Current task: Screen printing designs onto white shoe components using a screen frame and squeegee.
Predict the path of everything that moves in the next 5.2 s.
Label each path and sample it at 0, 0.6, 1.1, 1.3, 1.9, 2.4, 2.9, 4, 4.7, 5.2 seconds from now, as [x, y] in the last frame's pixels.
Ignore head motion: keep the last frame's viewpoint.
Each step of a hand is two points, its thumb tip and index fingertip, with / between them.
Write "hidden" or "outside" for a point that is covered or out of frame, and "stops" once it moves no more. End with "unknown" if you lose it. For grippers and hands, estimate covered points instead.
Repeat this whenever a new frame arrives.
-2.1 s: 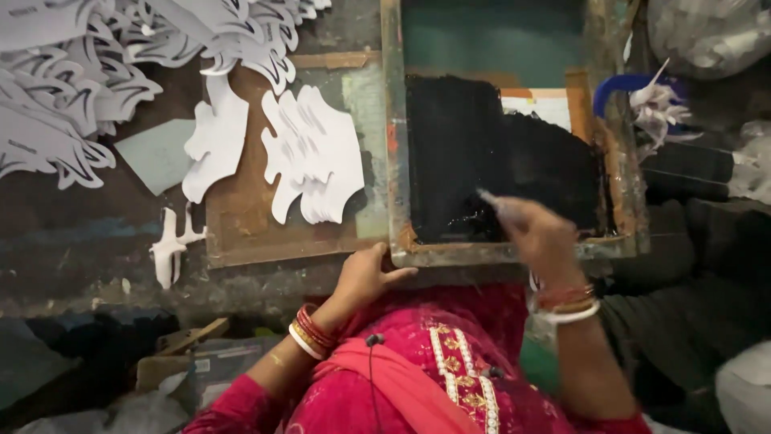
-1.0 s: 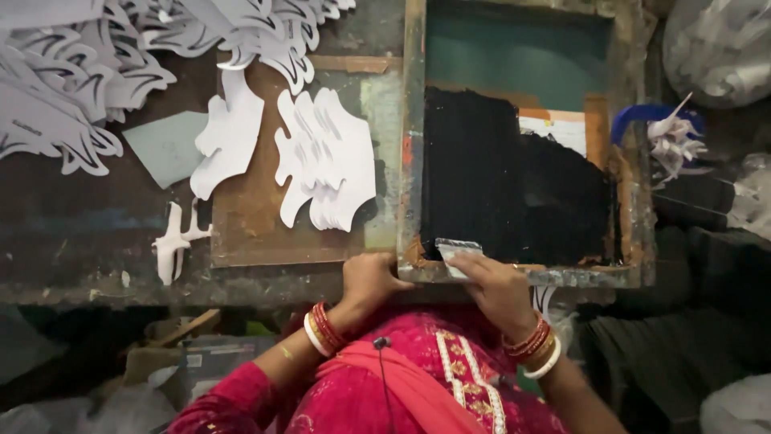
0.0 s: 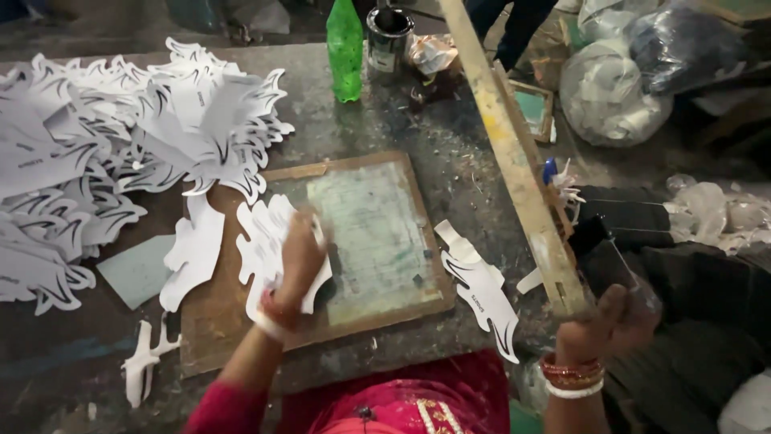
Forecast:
wooden screen printing frame: [524, 151] [534, 159] [563, 198] [574, 205] [440, 209] [440, 209] [469, 207] [535, 194] [525, 215] [452, 205]
small flat squeegee: [606, 253] [616, 254] [646, 265] [653, 266] [403, 285] [397, 281] [535, 307] hidden [594, 267] [455, 293]
white shoe panel cutout: [301, 247] [369, 246] [402, 244] [403, 240] hidden hidden [386, 253] hidden hidden hidden
white shoe panel cutout: hidden hidden hidden hidden hidden hidden hidden [326, 256] [391, 237] [372, 251]
left hand: [329, 229]/[316, 216] [386, 284]/[389, 268] [416, 290]/[424, 272] [414, 288]/[424, 274] [385, 358]/[371, 350] [373, 375]/[353, 364] [406, 356]/[403, 319] [346, 294]/[348, 287] [410, 279]/[416, 271] [391, 350]/[396, 352]
right hand: [621, 287]/[618, 281] [632, 293]/[635, 295] [663, 312]/[670, 323] [665, 308]/[668, 307] [416, 295]/[403, 282] [402, 294]/[392, 287] [524, 322]/[531, 311] [616, 319]/[628, 311] [604, 307]/[622, 304] [476, 305]/[480, 289]

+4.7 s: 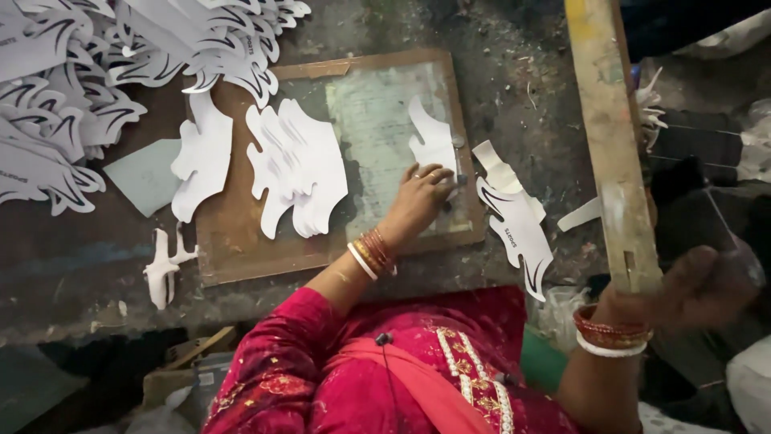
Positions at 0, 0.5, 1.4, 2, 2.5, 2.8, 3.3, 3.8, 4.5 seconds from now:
wooden screen printing frame: [612, 133] [523, 112] [487, 128] [579, 108] [604, 113] [620, 115] [645, 120] [633, 112] [493, 119]
small flat squeegee: [696, 205] [509, 218] [444, 249] [652, 203] hidden hidden hidden hidden [418, 124]
white shoe panel cutout: [435, 147] [419, 162] [419, 162] [419, 162] hidden hidden hidden hidden hidden
white shoe panel cutout: hidden hidden hidden hidden [320, 146] [352, 158] [428, 122] [431, 143] hidden
left hand: [447, 196]/[456, 188] [425, 267]/[428, 270] [397, 289]/[376, 281] [415, 146]/[411, 140] [334, 161]/[323, 146] [371, 203]/[371, 197] [440, 177]/[448, 164] [439, 200]/[452, 188] [402, 279]/[382, 272]
right hand: [698, 252]/[720, 251] [533, 233]/[540, 216] [456, 271]/[438, 254] [659, 244]/[673, 231] unknown

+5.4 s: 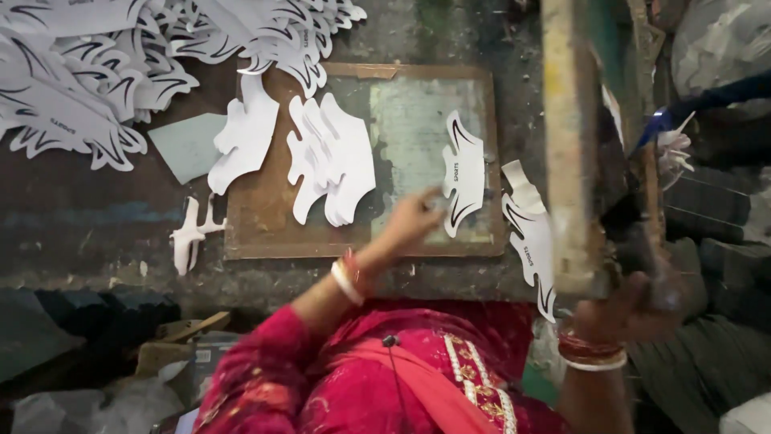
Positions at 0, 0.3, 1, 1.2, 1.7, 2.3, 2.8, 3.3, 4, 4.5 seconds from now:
wooden screen printing frame: [596, 139] [659, 137] [666, 166] [669, 174] [654, 177] [562, 138] [528, 141] [528, 141] [583, 74] [607, 77]
small flat squeegee: [644, 247] hidden hidden hidden [736, 249] [516, 233] [457, 113] [471, 250] [661, 253] [675, 267]
white shoe panel cutout: hidden hidden [398, 176] [448, 149] [465, 163] hidden hidden hidden [433, 172] hidden
left hand: [444, 213]/[442, 190] [460, 157]/[460, 161] [413, 215]/[409, 208] [457, 194]/[465, 183] [466, 215]/[479, 204] [439, 273]/[443, 274] [417, 284]/[394, 276] [425, 291]/[405, 284] [414, 151]/[412, 155] [306, 188]/[313, 174]
right hand: [636, 276]/[642, 264] [727, 302]/[744, 294] unknown

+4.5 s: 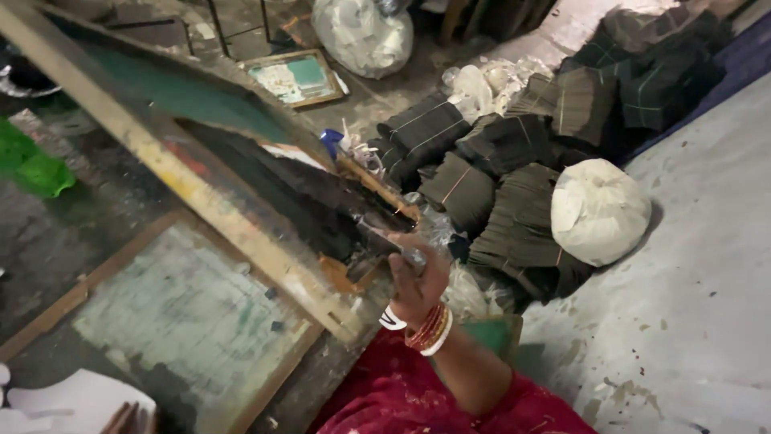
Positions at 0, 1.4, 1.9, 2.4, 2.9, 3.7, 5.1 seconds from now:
wooden screen printing frame: [211, 163] [350, 157] [236, 222] [238, 227] [229, 227] [318, 153] [271, 189]
small flat squeegee: [385, 235] [421, 173] [274, 325] [189, 274] [296, 337] hidden [353, 245]
left hand: [133, 426]/[129, 405] [280, 306]/[278, 285] [255, 384]/[277, 372] [289, 410]/[265, 416] outside/[277, 412] [101, 351]/[71, 350] [299, 360]/[305, 341]
right hand: [396, 254]/[397, 238] [446, 202]/[457, 191] [292, 335]/[278, 326] [205, 284]/[185, 283] [311, 344]/[306, 333] [410, 225]/[422, 215] [367, 257]/[370, 236]

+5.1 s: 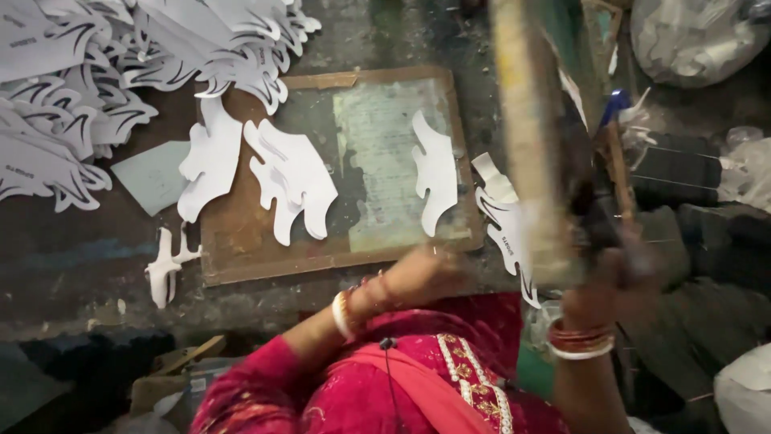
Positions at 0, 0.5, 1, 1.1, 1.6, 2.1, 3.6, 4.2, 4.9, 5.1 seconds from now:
wooden screen printing frame: [560, 127] [494, 137] [494, 137] [495, 133] [602, 121] [636, 114] [518, 138] [495, 139] [579, 128] [594, 121]
small flat squeegee: [602, 229] [422, 122] [439, 256] [451, 249] [679, 224] hidden [486, 239] [432, 179] [650, 223] [671, 210]
white shoe panel cutout: hidden hidden hidden hidden hidden [309, 169] hidden hidden [438, 171] [448, 166]
left hand: [450, 268]/[465, 260] [401, 287]/[384, 279] [403, 296]/[382, 281] [406, 297]/[397, 288] [412, 152]/[416, 150] [346, 202]/[330, 184] [411, 264]/[421, 267] [397, 293]/[381, 285] [403, 170]/[404, 160] [428, 157]/[429, 161]
right hand: [610, 249]/[623, 235] [425, 125]/[418, 114] [454, 280]/[433, 259] [466, 275]/[452, 254] [679, 261]/[689, 250] [702, 256]/[702, 264] [495, 257]/[495, 243] [438, 194]/[428, 187] [655, 264]/[656, 266] [676, 256]/[689, 255]

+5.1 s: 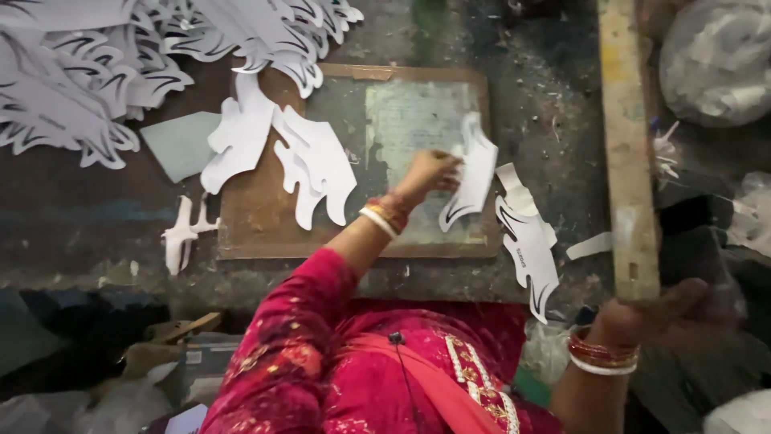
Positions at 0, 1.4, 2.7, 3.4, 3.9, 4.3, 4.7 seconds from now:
wooden screen printing frame: [629, 145] hidden [583, 146] [530, 148] [530, 148] [530, 148] [543, 152]
small flat squeegee: [699, 241] hidden hidden [530, 221] [464, 112] [464, 244] [539, 254]
white shoe panel cutout: [329, 159] [360, 164] [470, 173] hidden hidden hidden hidden
left hand: [455, 161]/[454, 165] [383, 203]/[380, 198] [464, 278]/[471, 275] [430, 281]/[414, 265] [423, 285]/[399, 273] [419, 291]/[397, 278] [445, 301]/[442, 274]

